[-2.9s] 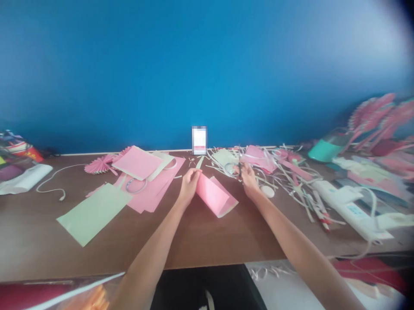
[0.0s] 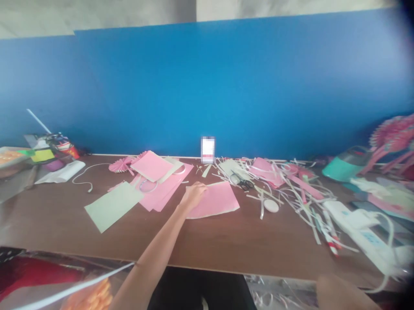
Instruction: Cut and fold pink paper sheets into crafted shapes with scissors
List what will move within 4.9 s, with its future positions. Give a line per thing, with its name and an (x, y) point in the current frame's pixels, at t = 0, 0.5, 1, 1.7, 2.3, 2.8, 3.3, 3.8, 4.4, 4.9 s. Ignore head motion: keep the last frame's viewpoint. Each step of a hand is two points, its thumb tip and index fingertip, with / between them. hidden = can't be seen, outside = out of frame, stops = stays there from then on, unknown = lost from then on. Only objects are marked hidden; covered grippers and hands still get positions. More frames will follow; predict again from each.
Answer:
pink paper sheet with green edges: (213, 200) (215, 199) (213, 199) (213, 203) (213, 209) (214, 210) (214, 211) (213, 209) (211, 205) (210, 206)
left hand: (203, 191)/(210, 193) (209, 193)/(213, 191) (209, 195)/(213, 188) (206, 190)/(206, 184) (207, 190)/(206, 193) (205, 190)/(206, 193) (208, 190)/(206, 194) (206, 189)/(207, 192) (197, 188)/(206, 188) (204, 188)/(205, 191)

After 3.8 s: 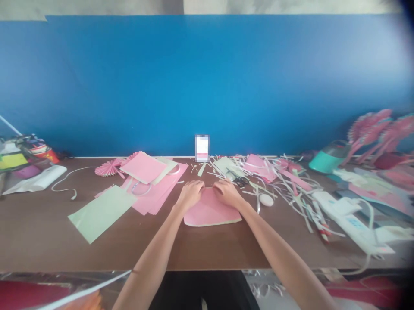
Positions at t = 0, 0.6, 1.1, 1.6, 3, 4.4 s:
left hand: (203, 188)/(204, 191) (193, 188)/(203, 187) (201, 187)/(202, 190) stops
right hand: (217, 188)/(213, 190) (218, 186)/(218, 186) (219, 184)/(219, 184) (225, 178)/(222, 178) (234, 177)/(231, 176) (227, 178)/(224, 179)

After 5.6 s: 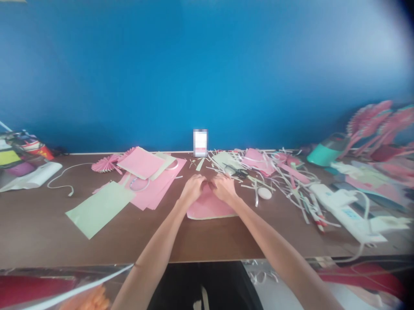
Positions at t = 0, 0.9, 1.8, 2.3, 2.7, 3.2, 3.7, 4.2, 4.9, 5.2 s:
pink paper sheet with green edges: (210, 203) (209, 201) (215, 181) (215, 180) (226, 194) (232, 199) (215, 186) (209, 194) (211, 201) (212, 200)
left hand: (204, 183)/(207, 183) (200, 184)/(204, 184) (201, 178)/(197, 167) (194, 173)/(190, 165) (204, 177)/(199, 167) (208, 183)/(209, 171) (194, 175)/(195, 174) (192, 173)/(192, 179) (194, 174)/(199, 174) (196, 175)/(197, 176)
right hand: (211, 183)/(213, 187) (210, 184)/(209, 186) (228, 170)/(226, 170) (230, 170)/(229, 170) (214, 178)/(208, 174) (211, 179)/(208, 181) (237, 168)/(236, 167) (227, 170)/(225, 164) (222, 173)/(218, 174) (223, 172)/(221, 173)

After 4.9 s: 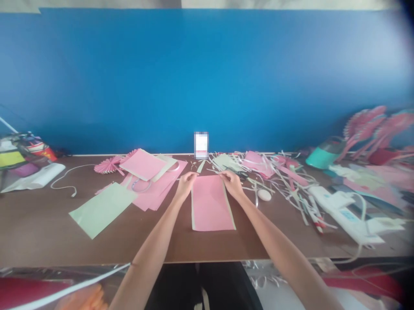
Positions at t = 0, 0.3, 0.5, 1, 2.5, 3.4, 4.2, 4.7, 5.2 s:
pink paper sheet with green edges: (212, 202) (213, 201) (210, 202) (212, 200) (208, 199) (205, 212) (209, 211) (219, 207) (222, 200)
left hand: (195, 175)/(200, 175) (197, 177)/(198, 178) (195, 176)/(195, 178) (195, 175)/(196, 175) (193, 175)/(195, 175) (206, 185)/(209, 186) (203, 183)/(205, 186) (201, 186)/(206, 186) (199, 186)/(206, 185)
right hand: (222, 175)/(219, 175) (224, 174)/(222, 175) (222, 175)/(220, 175) (224, 175)/(223, 174) (222, 176)/(221, 179) (215, 181)/(213, 184) (215, 182)/(212, 181) (216, 180)/(212, 179) (222, 178)/(216, 180)

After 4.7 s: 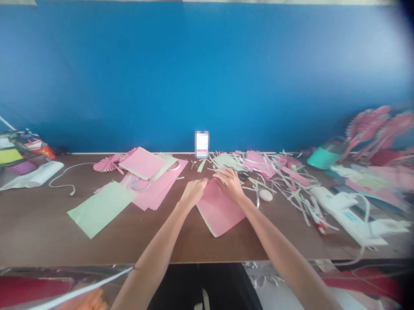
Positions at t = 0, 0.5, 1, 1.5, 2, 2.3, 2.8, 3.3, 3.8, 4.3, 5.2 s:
pink paper sheet with green edges: (219, 207) (223, 200) (209, 201) (206, 207) (209, 207) (209, 207) (206, 206) (206, 207) (205, 208) (207, 206) (209, 206)
left hand: (202, 185)/(207, 185) (200, 185)/(207, 185) (191, 183)/(202, 179) (202, 185)/(208, 184) (208, 183)/(213, 177) (208, 182)/(212, 179) (205, 182)/(211, 180) (210, 183)/(210, 184) (209, 183)/(209, 185) stops

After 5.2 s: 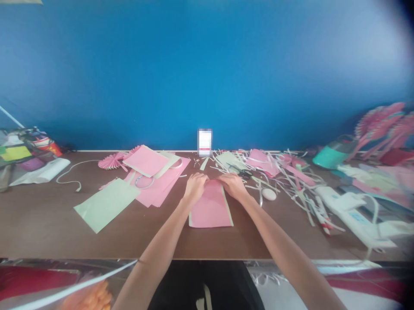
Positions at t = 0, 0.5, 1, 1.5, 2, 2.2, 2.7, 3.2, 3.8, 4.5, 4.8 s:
pink paper sheet with green edges: (211, 204) (214, 202) (214, 202) (211, 205) (211, 206) (212, 207) (213, 205) (214, 206) (211, 208) (219, 208) (221, 207)

